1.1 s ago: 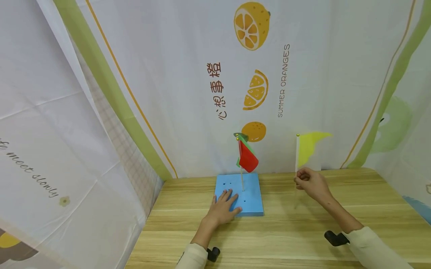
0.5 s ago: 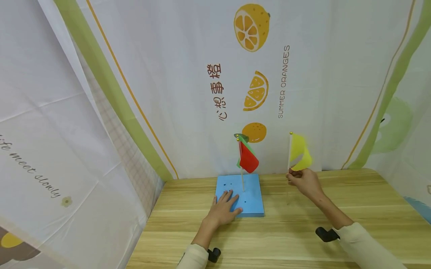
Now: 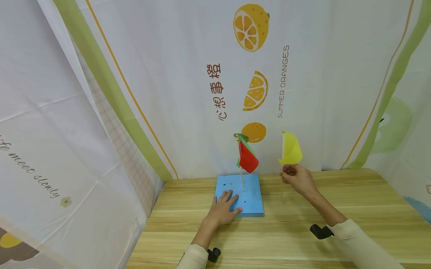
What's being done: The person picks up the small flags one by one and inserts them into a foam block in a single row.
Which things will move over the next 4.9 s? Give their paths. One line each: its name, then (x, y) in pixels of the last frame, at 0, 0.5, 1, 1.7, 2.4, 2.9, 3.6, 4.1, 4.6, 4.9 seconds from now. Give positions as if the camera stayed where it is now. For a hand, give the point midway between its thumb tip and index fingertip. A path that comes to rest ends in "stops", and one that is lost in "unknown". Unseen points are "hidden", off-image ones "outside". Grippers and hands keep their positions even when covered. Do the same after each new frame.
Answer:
small yellow flag on a stick: (289, 152) (283, 152) (278, 153) (268, 154) (254, 157) (250, 157) (244, 160) (244, 161) (245, 163) (245, 167)
right hand: (279, 174) (274, 174) (269, 173) (260, 176) (247, 178) (243, 178) (238, 181) stops

